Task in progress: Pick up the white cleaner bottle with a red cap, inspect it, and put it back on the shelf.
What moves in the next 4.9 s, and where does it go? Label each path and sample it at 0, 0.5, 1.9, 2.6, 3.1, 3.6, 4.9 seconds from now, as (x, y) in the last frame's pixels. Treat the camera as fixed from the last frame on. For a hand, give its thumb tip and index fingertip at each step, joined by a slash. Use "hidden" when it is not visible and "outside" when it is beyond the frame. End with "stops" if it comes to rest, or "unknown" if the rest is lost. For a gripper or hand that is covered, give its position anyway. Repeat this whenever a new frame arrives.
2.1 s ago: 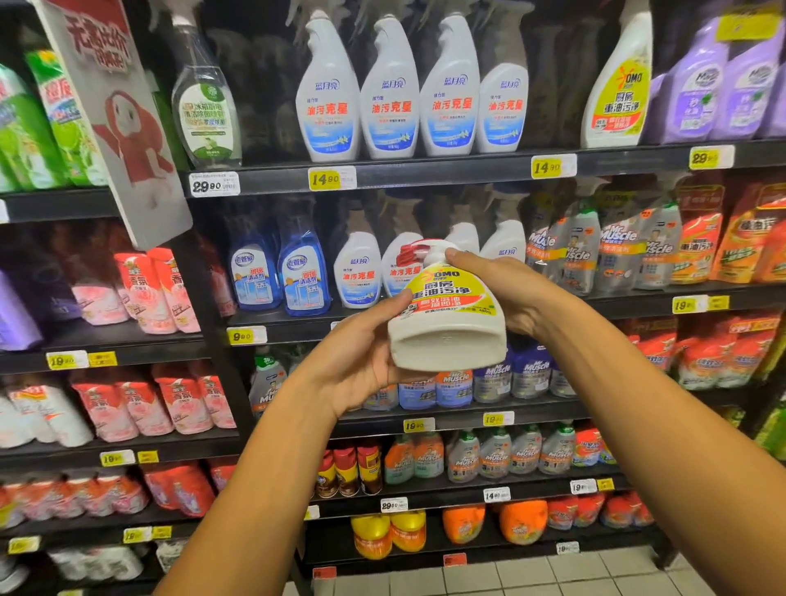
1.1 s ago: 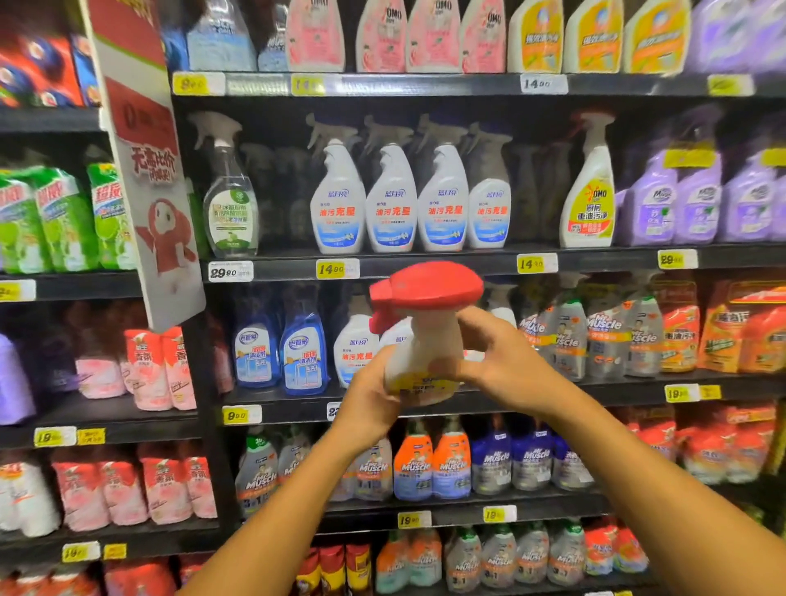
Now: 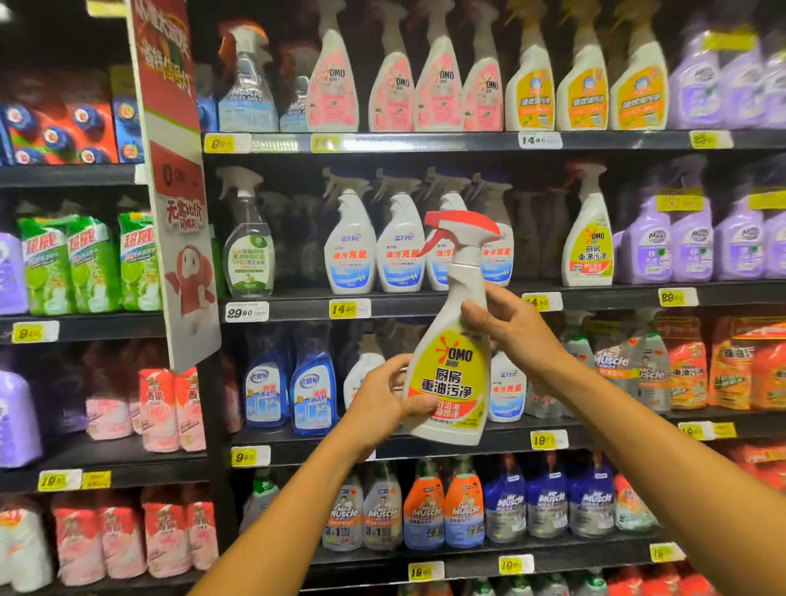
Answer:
white OMO spray bottle with red cap: (453, 344) (433, 338) (500, 312) (553, 266) (534, 235) stops
left hand: (438, 402)/(430, 367) (410, 370)/(430, 355) (480, 327)/(475, 315) (550, 272)/(542, 266) (527, 254)/(522, 243) (526, 264)/(518, 246) (538, 260)/(514, 237)
right hand: (465, 304)/(455, 287) (440, 283)/(435, 287) (503, 272)/(494, 281) (558, 248)/(553, 243) (543, 222)/(538, 216) (537, 231)/(533, 219) (593, 231)/(601, 217)

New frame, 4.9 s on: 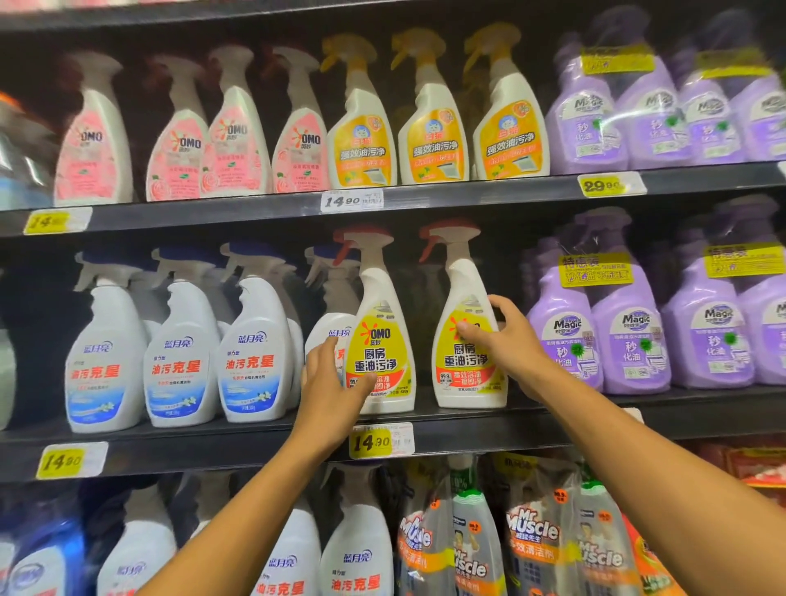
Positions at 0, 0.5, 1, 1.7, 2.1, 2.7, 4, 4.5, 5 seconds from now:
white OMO spray bottle with red cap: (467, 329) (466, 400) outside outside hidden hidden hidden hidden hidden
left hand: (373, 372)/(343, 335) (435, 449)/(437, 452) outside unknown
right hand: (458, 323)/(474, 301) (454, 383)/(469, 367) (392, 544)/(390, 562) outside outside unknown

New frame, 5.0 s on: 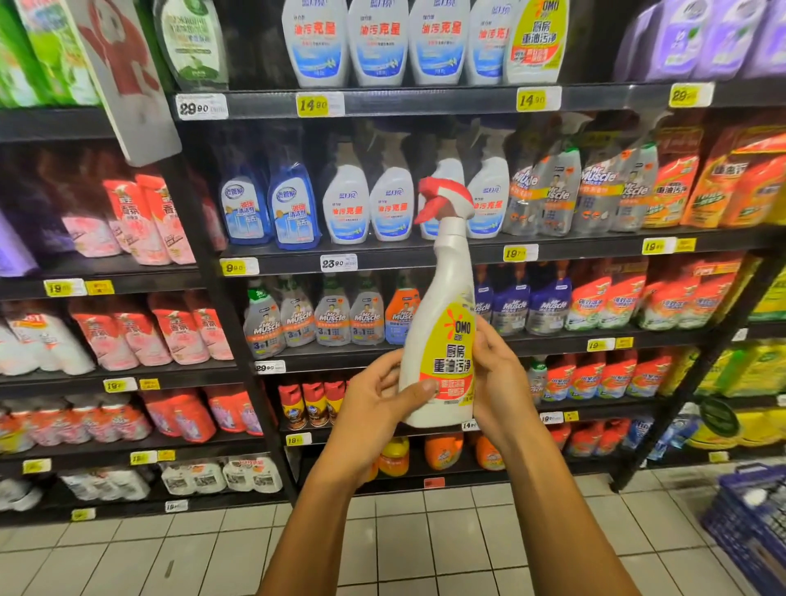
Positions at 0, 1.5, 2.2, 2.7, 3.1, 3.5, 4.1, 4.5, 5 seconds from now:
white OMO spray bottle with red cap: (442, 322) (437, 279) (423, 270) (435, 266) (448, 251) (451, 252) (439, 233) (426, 229) (404, 217)
left hand: (436, 385)/(426, 351) (408, 319)/(418, 301) (420, 315)/(449, 315) (423, 291)/(455, 300) (440, 259)/(482, 254) (429, 254)/(468, 259) (412, 272)/(413, 255) (407, 282)/(403, 251) (351, 238)/(368, 229)
right hand: (470, 333)/(457, 313) (467, 284)/(458, 274) (430, 279)/(437, 231) (452, 229)/(462, 196) (462, 173)/(441, 201) (462, 179)/(443, 197) (440, 217)/(444, 180) (418, 228)/(422, 173) (393, 237)/(382, 191)

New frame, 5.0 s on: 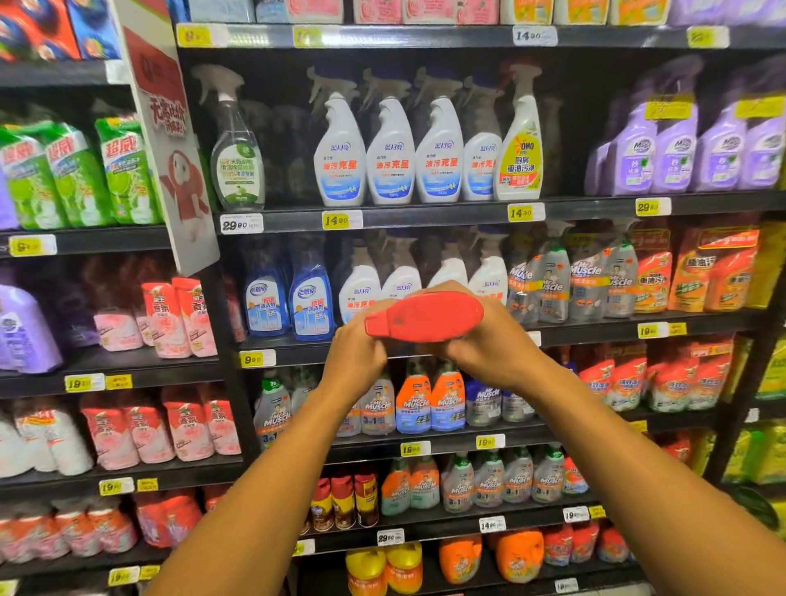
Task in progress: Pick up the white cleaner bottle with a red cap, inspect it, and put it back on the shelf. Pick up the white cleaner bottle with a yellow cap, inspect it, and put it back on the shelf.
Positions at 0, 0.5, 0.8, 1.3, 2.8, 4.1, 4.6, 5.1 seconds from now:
white OMO spray bottle with red cap: (521, 143) (521, 143) (521, 143) (521, 143) (531, 145) (515, 149) (521, 147) (537, 112)
white OMO spray bottle with red cap: (426, 322) (407, 309) (429, 286) (507, 234) (592, 138) (566, 145) (567, 145) (580, 109)
left hand: (376, 338)/(391, 330) (368, 343)/(386, 329) (409, 337)/(414, 310) (486, 273)/(485, 259) (547, 136)/(538, 107) (515, 174)/(500, 139) (525, 162)/(504, 132) (574, 52)/(572, 20)
right hand: (420, 343)/(410, 303) (401, 337)/(394, 289) (420, 295)/(425, 243) (514, 218)/(515, 185) (594, 127)/(595, 121) (566, 154)/(568, 133) (570, 152)/(572, 134) (621, 45)/(627, 26)

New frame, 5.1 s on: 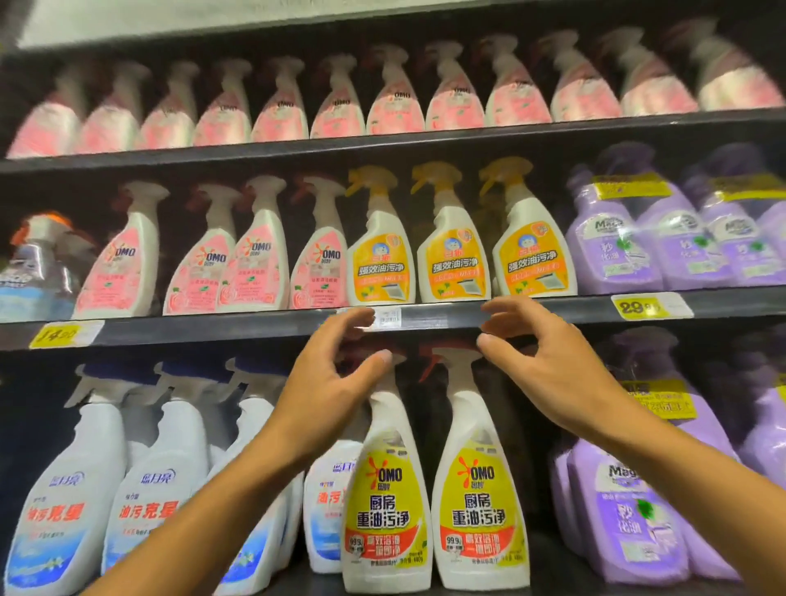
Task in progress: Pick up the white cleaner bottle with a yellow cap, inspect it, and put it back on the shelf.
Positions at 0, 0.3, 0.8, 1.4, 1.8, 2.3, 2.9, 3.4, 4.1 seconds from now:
white spray bottle with yellow cap: (379, 246) (379, 246) (379, 246) (375, 248) (362, 242) (358, 290) outside outside hidden
left hand: (388, 345)/(381, 303) (394, 258)/(392, 234) (366, 266)/(354, 257) (355, 270)/(349, 264) (337, 246)/(339, 245) (326, 316)/(325, 301) outside outside unknown
right hand: (478, 330)/(477, 304) (478, 238)/(482, 217) (398, 251)/(402, 218) (387, 258)/(391, 235) (372, 239)/(382, 219) (369, 278)/(379, 265) (420, 558)/(384, 538) outside outside

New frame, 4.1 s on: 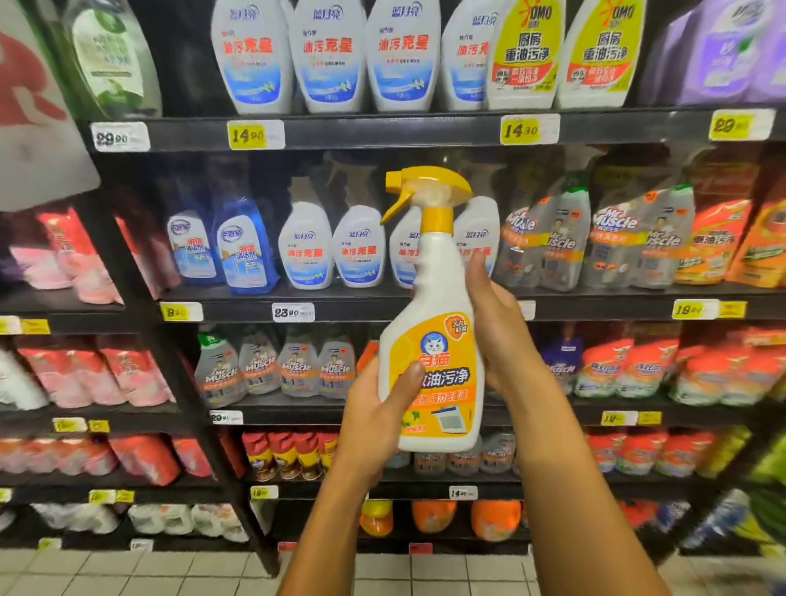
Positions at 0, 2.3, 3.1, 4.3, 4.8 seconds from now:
white spray bottle with yellow cap: (431, 329) (531, 297) (543, 308) (499, 290) (514, 282)
left hand: (423, 365)/(428, 351) (565, 363)/(538, 325) (527, 364)/(522, 339) (445, 331)/(484, 316) (490, 334)/(472, 306)
right hand: (468, 255)/(430, 273) (549, 280)/(520, 298) (578, 211)/(523, 220) (514, 231)/(504, 212) (516, 216)/(498, 232)

